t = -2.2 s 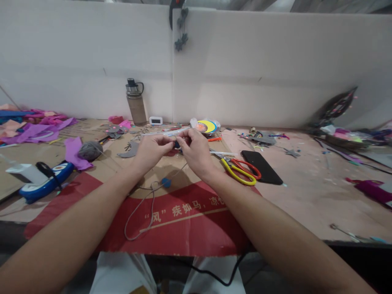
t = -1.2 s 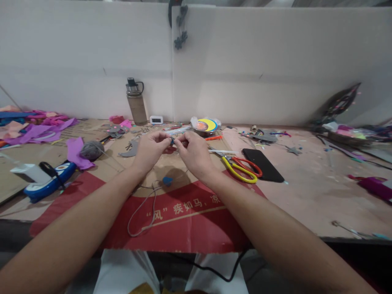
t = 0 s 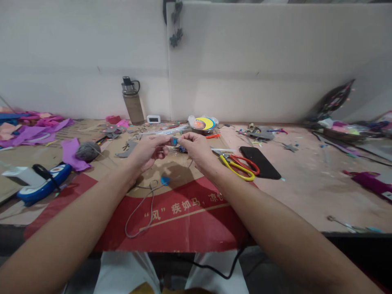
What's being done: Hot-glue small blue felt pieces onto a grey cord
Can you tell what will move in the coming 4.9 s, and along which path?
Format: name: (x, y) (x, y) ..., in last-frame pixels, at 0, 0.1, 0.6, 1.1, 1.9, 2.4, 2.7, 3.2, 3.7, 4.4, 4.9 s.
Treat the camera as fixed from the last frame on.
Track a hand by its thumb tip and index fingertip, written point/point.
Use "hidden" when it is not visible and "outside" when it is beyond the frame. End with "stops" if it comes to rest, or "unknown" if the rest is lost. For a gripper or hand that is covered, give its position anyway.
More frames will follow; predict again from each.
grey cord with blue felt piece: (174, 142) (174, 143) (172, 148) (173, 150) (141, 128) (117, 123) (136, 123) (147, 128) (154, 129) stops
blue hot glue gun: hidden hidden hidden hidden (194, 154) (194, 154) (196, 153) (197, 132) (185, 131) (182, 132) (182, 132)
left hand: (172, 138)/(173, 140) (172, 139)/(174, 140) (173, 146)/(173, 149) (176, 147)/(174, 153) (140, 124)/(141, 125) (116, 121)/(119, 121) (135, 120)/(134, 121) (147, 126)/(145, 132) (154, 128)/(154, 134) stops
right hand: (177, 139)/(180, 143) (177, 141)/(180, 144) (174, 145)/(178, 148) (174, 146)/(177, 150) (158, 163)/(156, 167) (154, 201)/(153, 214) (190, 147)/(197, 153) (193, 145)/(192, 142) (179, 143)/(178, 135) (178, 146)/(175, 139) (177, 147)/(175, 137)

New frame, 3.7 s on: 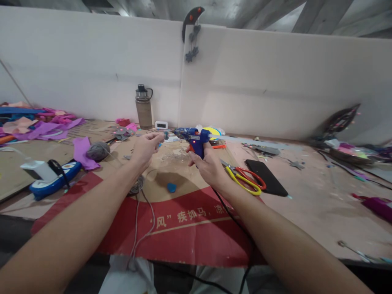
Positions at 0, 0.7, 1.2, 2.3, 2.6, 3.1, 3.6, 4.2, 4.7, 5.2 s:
grey cord with blue felt piece: (165, 135) (168, 136) (168, 135) (168, 135) (168, 135) (167, 135) (177, 140) (181, 141) (182, 144) (181, 147)
blue hot glue gun: (197, 140) (194, 140) (194, 140) (194, 140) (194, 140) (199, 148) hidden hidden hidden hidden
left hand: (167, 134)/(165, 139) (169, 135)/(168, 139) (169, 134)/(167, 139) (169, 134)/(167, 138) (168, 133)/(166, 138) (166, 134)/(166, 138) (174, 141)/(175, 140) (178, 142)/(179, 142) (180, 145)/(180, 145) (182, 146)/(180, 147)
right hand: (190, 151)/(189, 143) (188, 153)/(186, 146) (187, 154)/(186, 144) (187, 154)/(185, 143) (187, 154)/(186, 145) (196, 156)/(196, 160) (180, 148)/(189, 142) (184, 145)/(187, 148) (190, 143)/(187, 143) (186, 148)/(189, 146)

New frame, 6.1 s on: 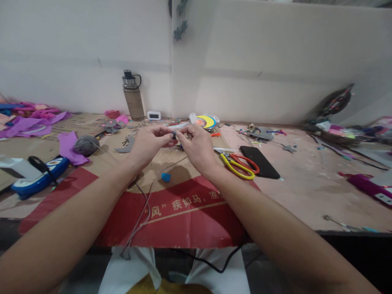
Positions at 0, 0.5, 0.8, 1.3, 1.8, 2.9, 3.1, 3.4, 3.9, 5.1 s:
grey cord with blue felt piece: (174, 136) (175, 137) (174, 138) (172, 134) (173, 133) (175, 139) (170, 134) (165, 128) (155, 122) (157, 126)
blue hot glue gun: hidden hidden hidden hidden hidden hidden hidden (203, 149) (198, 151) (185, 126)
left hand: (176, 135)/(176, 134) (177, 137)/(177, 135) (176, 137)/(176, 137) (171, 132)/(170, 134) (173, 131)/(169, 133) (174, 138)/(173, 142) (169, 133)/(168, 135) (166, 127)/(164, 130) (152, 121)/(152, 123) (156, 126)/(155, 128)
right hand: (179, 132)/(178, 136) (179, 132)/(178, 137) (178, 133)/(178, 137) (175, 134)/(177, 141) (174, 135)/(178, 143) (177, 139)/(180, 140) (176, 137)/(180, 138) (171, 146)/(169, 152) (193, 148)/(200, 154) (180, 140)/(179, 130)

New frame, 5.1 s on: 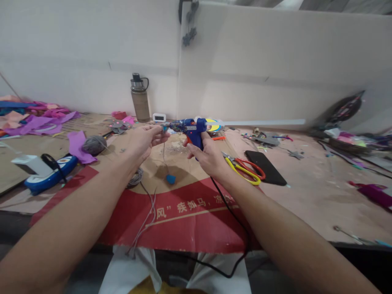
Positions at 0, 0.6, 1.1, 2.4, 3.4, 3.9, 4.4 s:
grey cord with blue felt piece: (164, 128) (166, 129) (166, 129) (163, 126) (177, 133) (180, 135) (184, 139)
blue hot glue gun: (194, 129) (192, 130) (191, 130) (203, 146) (214, 151) stops
left hand: (163, 128)/(162, 130) (164, 127)/(164, 129) (165, 127)/(164, 130) (161, 125)/(160, 129) (176, 132)/(174, 133) (179, 135)/(177, 137) (182, 140)/(183, 136)
right hand: (187, 143)/(186, 133) (187, 144)/(185, 132) (186, 145)/(184, 130) (199, 151)/(206, 154) (180, 135)/(183, 140) (184, 134)/(187, 139) (187, 137)/(187, 142)

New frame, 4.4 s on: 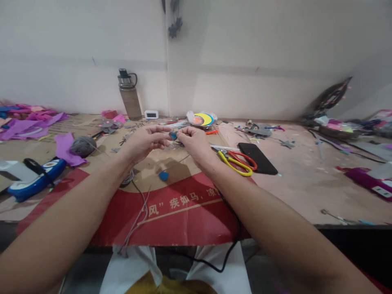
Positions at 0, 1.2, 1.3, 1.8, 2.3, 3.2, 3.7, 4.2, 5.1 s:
grey cord with blue felt piece: (173, 136) (171, 141) (169, 139) (173, 143) (172, 145) (132, 118) (107, 111) (140, 117) (153, 126)
blue hot glue gun: (203, 146) (203, 146) (203, 146) (203, 146) (203, 146) (203, 146) (203, 146) (196, 139) (181, 126)
left hand: (171, 136)/(172, 132) (170, 141)/(171, 142) (168, 140)/(169, 142) (172, 143)/(173, 143) (170, 146)/(171, 146) (131, 118)/(132, 116) (108, 112)/(107, 109) (140, 117)/(138, 118) (154, 127)/(150, 130)
right hand: (176, 133)/(177, 138) (172, 142)/(172, 140) (172, 142)/(172, 136) (175, 141)/(177, 144) (174, 144)/(174, 146) (165, 144)/(163, 149) (162, 159)/(163, 170) unknown

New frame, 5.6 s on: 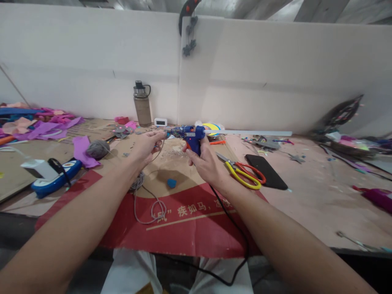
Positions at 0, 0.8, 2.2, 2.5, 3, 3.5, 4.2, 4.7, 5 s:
grey cord with blue felt piece: (167, 133) (168, 133) (165, 131) (161, 131) (164, 131) (175, 139) (179, 140) stops
blue hot glue gun: (193, 136) (193, 135) (194, 135) (199, 133) (207, 149) (217, 157) stops
left hand: (168, 134)/(165, 136) (168, 133)/(165, 136) (165, 132)/(161, 133) (162, 131)/(158, 132) (165, 131)/(163, 132) (174, 139)/(175, 138) (181, 139)/(177, 138) (179, 139)/(177, 140) (180, 140)/(177, 141)
right hand: (186, 148)/(185, 136) (188, 148)/(186, 137) (189, 149)/(186, 135) (193, 145)/(193, 140) (204, 153)/(211, 155) (174, 145)/(183, 141) (185, 139)/(185, 142) (182, 140)/(184, 146) (183, 140)/(185, 146)

